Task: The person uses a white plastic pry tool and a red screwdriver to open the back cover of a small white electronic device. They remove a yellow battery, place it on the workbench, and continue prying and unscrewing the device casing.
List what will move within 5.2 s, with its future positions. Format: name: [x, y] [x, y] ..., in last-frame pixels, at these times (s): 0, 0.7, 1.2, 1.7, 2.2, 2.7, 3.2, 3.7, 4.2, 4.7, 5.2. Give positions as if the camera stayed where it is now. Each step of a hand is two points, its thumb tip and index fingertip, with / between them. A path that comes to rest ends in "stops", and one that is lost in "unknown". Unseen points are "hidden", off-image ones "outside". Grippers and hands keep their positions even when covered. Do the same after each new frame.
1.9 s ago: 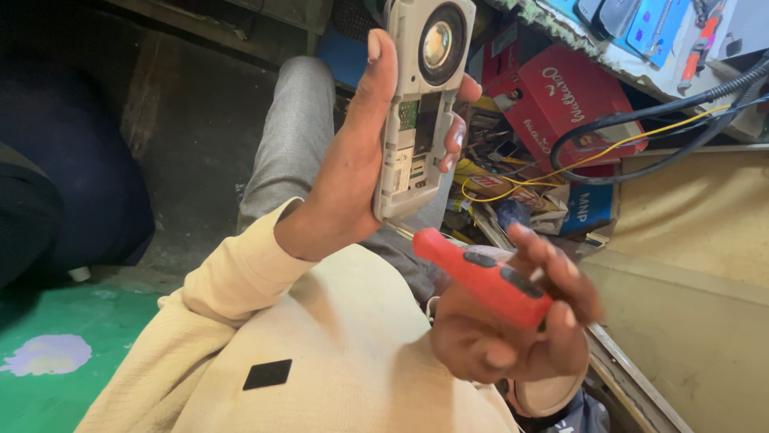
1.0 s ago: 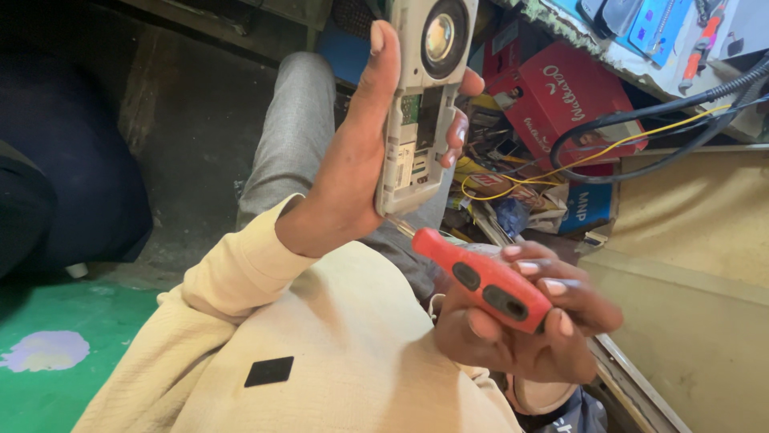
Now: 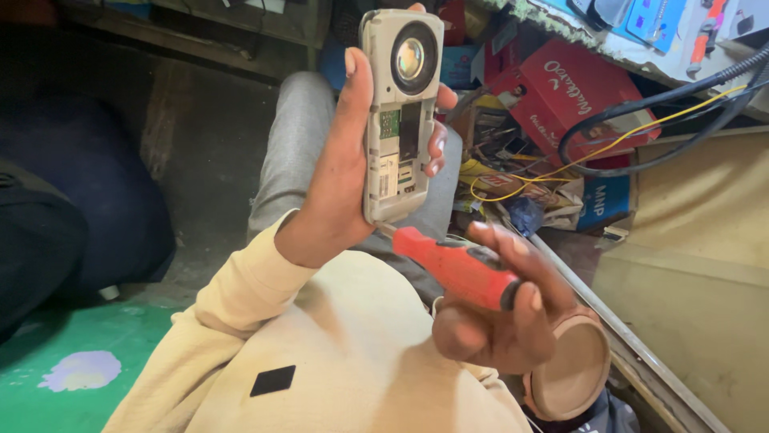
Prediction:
red screwdriver with black grips: [453, 266] [444, 276] [501, 296] [517, 288] [521, 285] [511, 274] [513, 269] [504, 254] [501, 251] [521, 265] [503, 274]
left hand: [346, 58]/[433, 62] [365, 60]/[446, 74] [352, 46]/[438, 42] [338, 43]/[431, 83] [335, 41]/[430, 86] [340, 44]/[431, 93] [341, 43]/[431, 90] [330, 42]/[423, 78] stops
right hand: [448, 315]/[535, 271] [437, 318]/[519, 298] [498, 318]/[607, 306] [530, 315]/[628, 333] [533, 306]/[625, 330] [519, 295]/[619, 323] [516, 289]/[620, 316] [494, 270]/[599, 287] [492, 266]/[593, 275] [523, 293]/[620, 299] [483, 301]/[579, 304]

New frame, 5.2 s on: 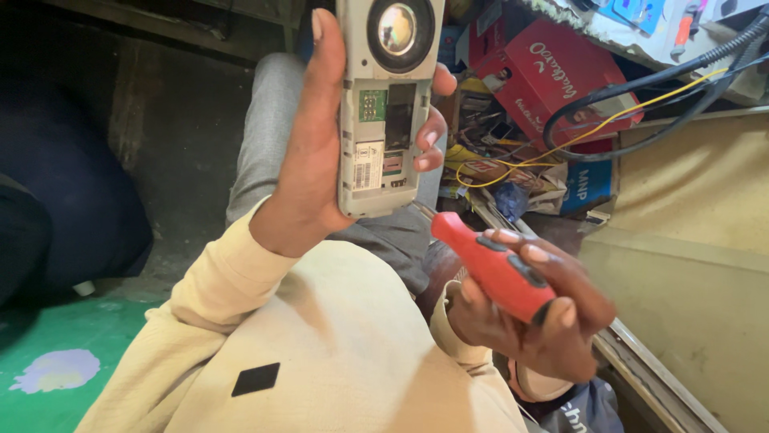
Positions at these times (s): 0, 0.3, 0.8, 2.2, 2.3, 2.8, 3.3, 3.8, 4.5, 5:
white phone with round speaker: [387, 100] [400, 93] [397, 96] [396, 99] [397, 99] [365, 112] [358, 123] [384, 139] [391, 137] [367, 130]
red screwdriver with black grips: [490, 266] [489, 248] [498, 219] [499, 221] [499, 223] [462, 242] [425, 240] [430, 259] [472, 273] [468, 227]
left hand: [308, 25]/[408, 67] [333, 22]/[426, 47] [337, 28]/[423, 47] [337, 26]/[424, 36] [338, 27]/[425, 38] [297, 37]/[397, 45] [300, 49]/[391, 64] [334, 64]/[419, 80] [343, 55]/[432, 54] [306, 58]/[390, 65]
right hand: [471, 293]/[566, 295] [475, 257]/[558, 266] [498, 238]/[579, 218] [524, 261]/[573, 228] [509, 263]/[566, 237] [439, 264]/[528, 265] [410, 261]/[460, 254] [415, 274]/[463, 262] [473, 310]/[521, 310] [449, 245]/[523, 248]

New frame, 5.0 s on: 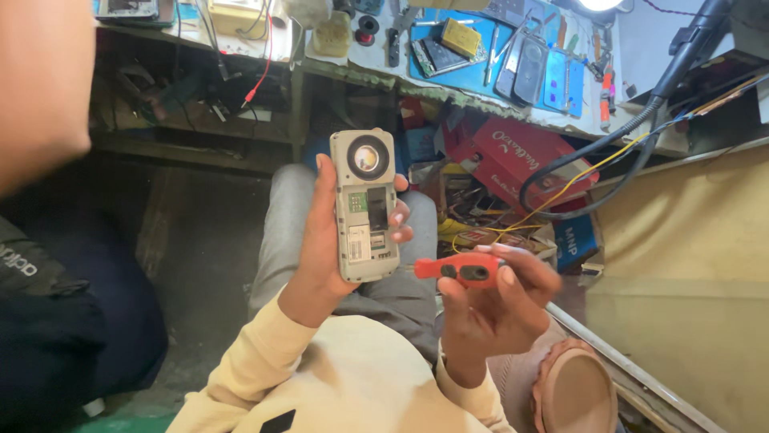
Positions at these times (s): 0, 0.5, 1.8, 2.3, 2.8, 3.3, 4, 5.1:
white phone with round speaker: [365, 206] [367, 204] [367, 200] [373, 198] [380, 201] [383, 200] [380, 196] [383, 188]
red screwdriver with black grips: [457, 269] [434, 274] [442, 264] [436, 278] [446, 274] [451, 265] [460, 279] [417, 267]
left hand: [315, 159]/[378, 157] [321, 159]/[379, 153] [322, 149]/[381, 149] [327, 150]/[388, 157] [337, 153]/[396, 156] [343, 153]/[399, 151] [336, 149]/[396, 152] [337, 133]/[411, 134]
right hand: [444, 288]/[504, 280] [430, 299]/[473, 272] [446, 293]/[484, 257] [434, 303]/[479, 268] [450, 300]/[485, 268] [465, 283]/[496, 247] [463, 308]/[502, 281] [402, 268]/[407, 263]

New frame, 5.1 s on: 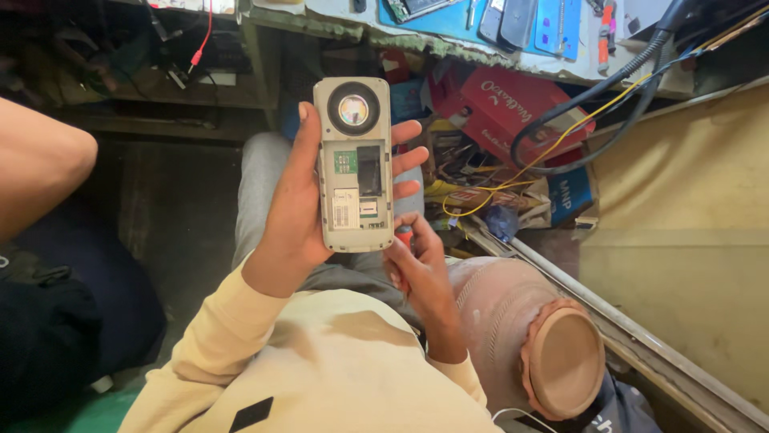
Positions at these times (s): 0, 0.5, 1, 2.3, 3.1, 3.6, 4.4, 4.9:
white phone with round speaker: [356, 166] [388, 188] [393, 210] [258, 242] [242, 241] [362, 213] [368, 203] [373, 206]
red screwdriver with black grips: [404, 239] [426, 248] [416, 243] [468, 62] hidden hidden hidden hidden
white-handled blade pry tool: [472, 12] [472, 12] [472, 12] [472, 12] outside [505, 226] [476, 304] [482, 298]
left hand: [295, 108]/[384, 100] [353, 155]/[407, 125] [378, 187]/[405, 152] [249, 218]/[255, 197] [223, 214]/[238, 200] [339, 185]/[357, 131] [363, 184]/[359, 115] [366, 183]/[364, 119]
right hand: [388, 242]/[393, 236] [400, 234]/[414, 234] [396, 230]/[409, 229] [488, 27]/[501, 16] outside [571, 259]/[560, 236] [531, 361]/[541, 324] [538, 363]/[553, 328]

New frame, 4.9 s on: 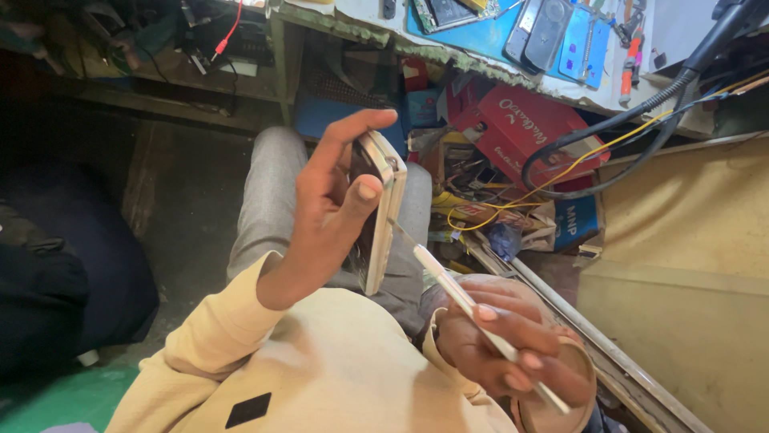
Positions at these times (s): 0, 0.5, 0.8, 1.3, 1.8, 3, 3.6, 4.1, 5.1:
white phone with round speaker: [379, 210] [361, 197] [356, 188] [355, 205] [365, 196] [363, 199] [363, 205] [359, 180] [363, 182]
white-handled blade pry tool: [481, 318] [423, 321] [388, 299] [483, 290] [420, 334] [470, 307] [470, 295] [407, 324] [467, 266]
left hand: [375, 186]/[380, 123] [378, 186]/[356, 132] [374, 190]/[342, 129] [374, 188]/[357, 127] [394, 190]/[363, 132] [369, 162]/[360, 121] [370, 166]/[363, 125] [387, 166]/[353, 121] [356, 130]/[355, 100]
right hand: [530, 391]/[549, 357] [407, 342]/[439, 352] [383, 360]/[396, 364] [436, 281]/[444, 255] [399, 286]/[414, 275] [447, 299]/[451, 274] [446, 290]/[449, 269] [387, 291]/[398, 275] [441, 264]/[440, 252]

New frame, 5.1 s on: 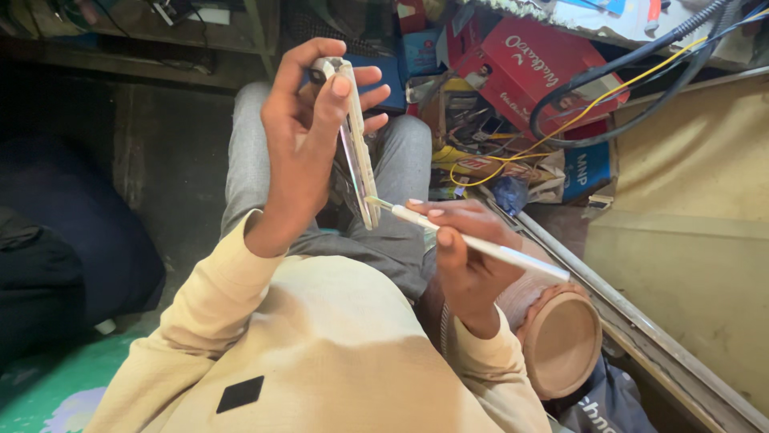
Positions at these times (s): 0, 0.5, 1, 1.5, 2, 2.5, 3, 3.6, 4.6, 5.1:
white phone with round speaker: [353, 144] [316, 174] [275, 244] [278, 251] [308, 163] [323, 133] [338, 139] [357, 135] [328, 112] [322, 107]
white-handled blade pry tool: [471, 241] [502, 126] outside hidden hidden hidden hidden hidden hidden hidden
thin metal spudger: hidden hidden hidden hidden [383, 173] [379, 193] [380, 181] [386, 201] [384, 185] [374, 200]
left hand: [340, 84]/[338, 47] [299, 119]/[313, 95] [247, 194]/[271, 176] [257, 215]/[266, 196] [280, 134]/[269, 96] [328, 117]/[292, 48] [361, 154]/[322, 88] [354, 170]/[319, 85] [318, 146]/[268, 63] [263, 125]/[243, 35]
right hand: [443, 231]/[442, 218] [477, 127]/[474, 134] outside outside [396, 183]/[386, 165] [379, 201]/[367, 174] [376, 180]/[380, 175] [387, 182]/[385, 188] [389, 182]/[381, 188] [377, 206]/[375, 206]

